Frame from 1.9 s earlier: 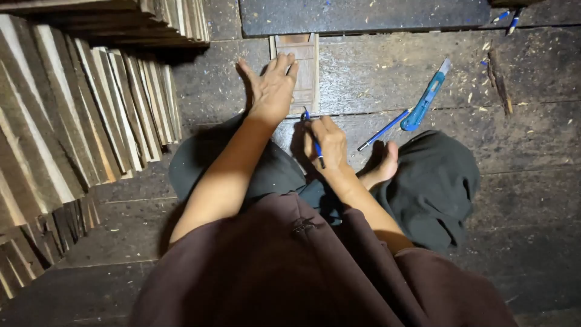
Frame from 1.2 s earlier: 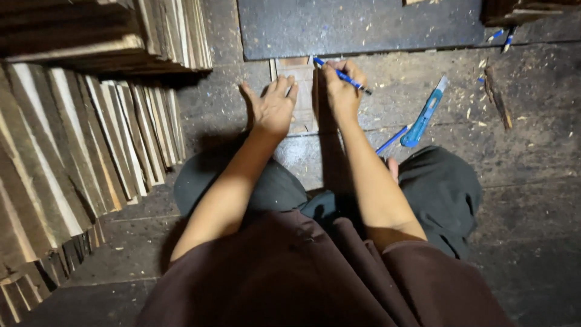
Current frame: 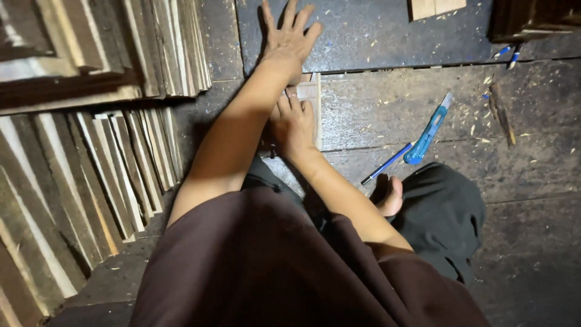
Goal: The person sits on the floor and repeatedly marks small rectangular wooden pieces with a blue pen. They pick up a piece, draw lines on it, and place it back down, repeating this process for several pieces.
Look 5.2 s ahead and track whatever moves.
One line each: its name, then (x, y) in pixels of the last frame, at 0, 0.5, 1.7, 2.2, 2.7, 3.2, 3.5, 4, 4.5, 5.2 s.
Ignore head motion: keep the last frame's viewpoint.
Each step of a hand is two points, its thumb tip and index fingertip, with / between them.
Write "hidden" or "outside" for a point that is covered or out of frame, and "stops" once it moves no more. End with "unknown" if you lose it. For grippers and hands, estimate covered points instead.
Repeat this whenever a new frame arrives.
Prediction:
blue pen with black end: hidden hidden (333, 131) (354, 185) (362, 217) (370, 209) (365, 206) (359, 198) (347, 202) (354, 201)
thin notched brown template: (303, 104) (298, 112) (359, 113) stops
wooden board with dark brown grain: (300, 107) (300, 107) (299, 113) (317, 150) (309, 186) (338, 200) (337, 198) (343, 197) (312, 192) outside
left hand: (285, 75)/(315, 31) (280, 79)/(318, 34) (279, 117)/(271, 108) (296, 156)/(291, 130) (287, 190)/(288, 173) (301, 212)/(302, 205) (303, 215)/(303, 207) (314, 229)/(315, 221) (290, 223)/(280, 201) outside
right hand: (276, 112)/(273, 105) (307, 185)/(303, 185) (306, 148)/(321, 130) (322, 199)/(341, 178) (335, 219)/(349, 210) (339, 208)/(354, 198) (337, 208)/(351, 197) (333, 201)/(344, 191) (322, 215)/(331, 198) (334, 210)/(333, 197)

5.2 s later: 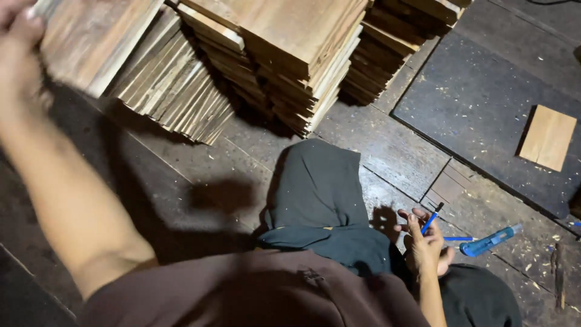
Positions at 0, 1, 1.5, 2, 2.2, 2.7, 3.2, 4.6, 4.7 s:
blue pen with black end: (430, 220) (422, 218) (420, 220) (518, 227) outside outside outside (486, 204) (473, 198)
wooden board with dark brown grain: (95, 38) (120, 22) (124, 19) hidden hidden hidden hidden hidden hidden
wooden board with orange and tan grain: hidden hidden hidden hidden outside outside outside (443, 180) (438, 182)
left hand: (37, 22)/(38, 9) (145, 61)/(97, 6) (146, 57)/(100, 27) (387, 172)/(394, 159) (417, 182)/(421, 179) (405, 172)/(408, 165) (408, 172)/(411, 165) (436, 177)/(444, 165) (438, 175)/(446, 162)
right hand: (412, 217)/(412, 212) (404, 216)/(407, 212) (402, 217)/(406, 212) (499, 217)/(502, 217) outside outside outside (475, 198)/(472, 196) (462, 189)/(458, 188)

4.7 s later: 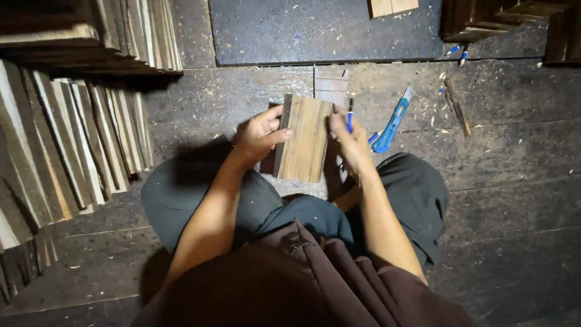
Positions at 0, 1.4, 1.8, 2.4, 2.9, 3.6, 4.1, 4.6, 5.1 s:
blue pen with black end: (350, 117) (310, 137) (331, 117) (328, 127) (332, 117) (287, 168) (274, 178) (272, 174) (333, 155)
thin notched brown template: (331, 88) (331, 88) (331, 88) (331, 88) (327, 96) (273, 126) (266, 128) (271, 127) (300, 122)
wooden board with orange and tan grain: (303, 138) (286, 112) (293, 111) (286, 127) (274, 116) (265, 124) stops
left hand: (298, 132)/(300, 102) (253, 128)/(260, 114) (272, 136)/(266, 114) (276, 121)/(278, 124) (264, 107)/(259, 89) (266, 96)/(256, 85) (263, 94)/(255, 83) (257, 100)/(251, 89) (255, 101)/(252, 89)
right hand: (333, 118)/(332, 111) (308, 133)/(302, 127) (304, 127)/(316, 117) (308, 127)/(310, 121) (321, 128)/(341, 107) (264, 163)/(284, 136) (254, 168)/(276, 140) (257, 166)/(278, 136) (297, 161)/(309, 131)

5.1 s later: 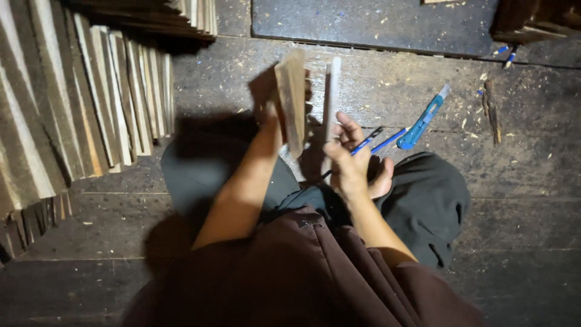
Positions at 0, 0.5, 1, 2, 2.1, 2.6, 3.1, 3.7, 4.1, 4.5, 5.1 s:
blue pen with black end: (363, 144) (387, 131) (309, 113) (371, 109) (372, 110) (372, 110) (381, 115) (381, 120) (387, 124) (387, 124) (344, 72)
thin notched brown template: (332, 104) (364, 100) (303, 89) (328, 101) (326, 100) (327, 97) hidden hidden hidden hidden (306, 102)
wooden board with orange and tan grain: (291, 102) (297, 90) (300, 88) (328, 94) (327, 93) (328, 91) (328, 85) (323, 80) (328, 82) (329, 85) (302, 102)
left hand: (286, 76)/(284, 64) (278, 78)/(273, 73) (286, 80)/(278, 72) (307, 98)/(304, 84) (307, 98)/(304, 84) (310, 96)/(305, 81) (303, 99)/(311, 87) (301, 92)/(311, 91) (302, 95)/(309, 90) (303, 99)/(307, 92) (293, 83)/(284, 72)
right hand: (325, 144)/(341, 115) (348, 127)/(374, 111) (288, 120)/(319, 100) (336, 104)/(352, 87) (341, 104)/(353, 88) (342, 101)/(353, 87) (347, 102)/(358, 88) (349, 103)/(363, 88) (348, 105)/(363, 92) (346, 106)/(361, 91) (321, 74)/(329, 75)

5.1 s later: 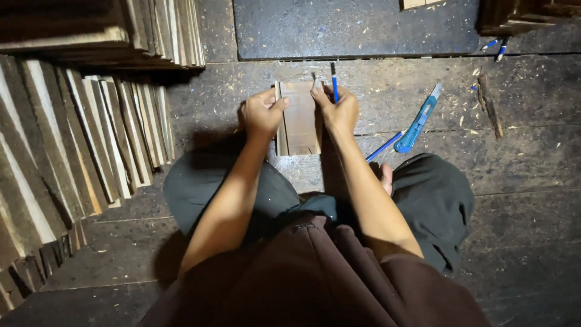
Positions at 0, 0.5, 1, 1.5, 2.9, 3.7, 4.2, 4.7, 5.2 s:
blue pen with black end: (335, 85) (329, 59) (328, 138) (323, 127) (367, 127) (365, 125) (365, 125) (370, 126) (369, 129)
thin notched brown template: (300, 118) (298, 96) (298, 100) (298, 99) (340, 98) stops
wooden board with orange and tan grain: (297, 118) (295, 96) (297, 100) (296, 99) (338, 97) stops
left hand: (287, 100)/(277, 90) (285, 77)/(270, 68) (286, 78)/(273, 68) (283, 78)/(271, 67) (323, 86)/(314, 74) (321, 86)/(315, 72) (321, 85)/(315, 72) (320, 86)/(312, 75) (344, 142)/(332, 98)
right hand: (312, 89)/(321, 89) (309, 68)/(319, 73) (312, 144)/(322, 127) (313, 137)/(323, 118) (344, 134)/(360, 119) (348, 131)/(359, 121) (348, 131)/(359, 120) (351, 130)/(361, 120) (349, 139)/(362, 120)

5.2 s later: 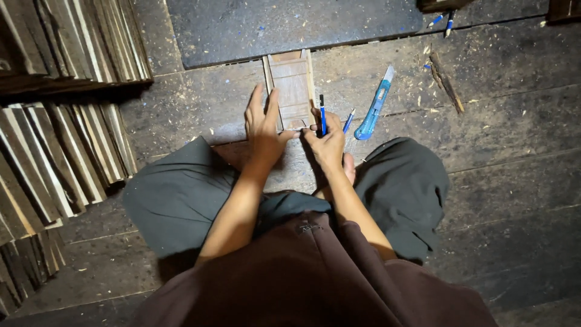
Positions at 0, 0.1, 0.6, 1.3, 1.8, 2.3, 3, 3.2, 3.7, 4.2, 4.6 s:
blue pen with black end: (323, 117) (324, 117) (339, 112) (349, 110) (327, 80) (335, 128) (339, 125) (337, 65) (344, 94) (346, 147) (290, 147)
left hand: (299, 133)/(277, 90) (290, 137)/(273, 94) (287, 138)/(274, 97) (301, 121)/(293, 91) (299, 122)/(293, 90) (299, 120)/(293, 90) (299, 120)/(294, 89) (301, 121)/(294, 89) (300, 119)/(294, 89) (300, 117)/(294, 90) (279, 80)/(283, 86)
right hand: (305, 129)/(315, 109) (310, 128)/(317, 110) (326, 119)/(327, 107) (348, 97)/(346, 100) (319, 73)/(319, 68) (324, 115)/(326, 120) (326, 111)/(328, 120) (316, 58)/(321, 68) (328, 87)/(333, 96) (325, 141)/(327, 143) (290, 152)/(282, 129)

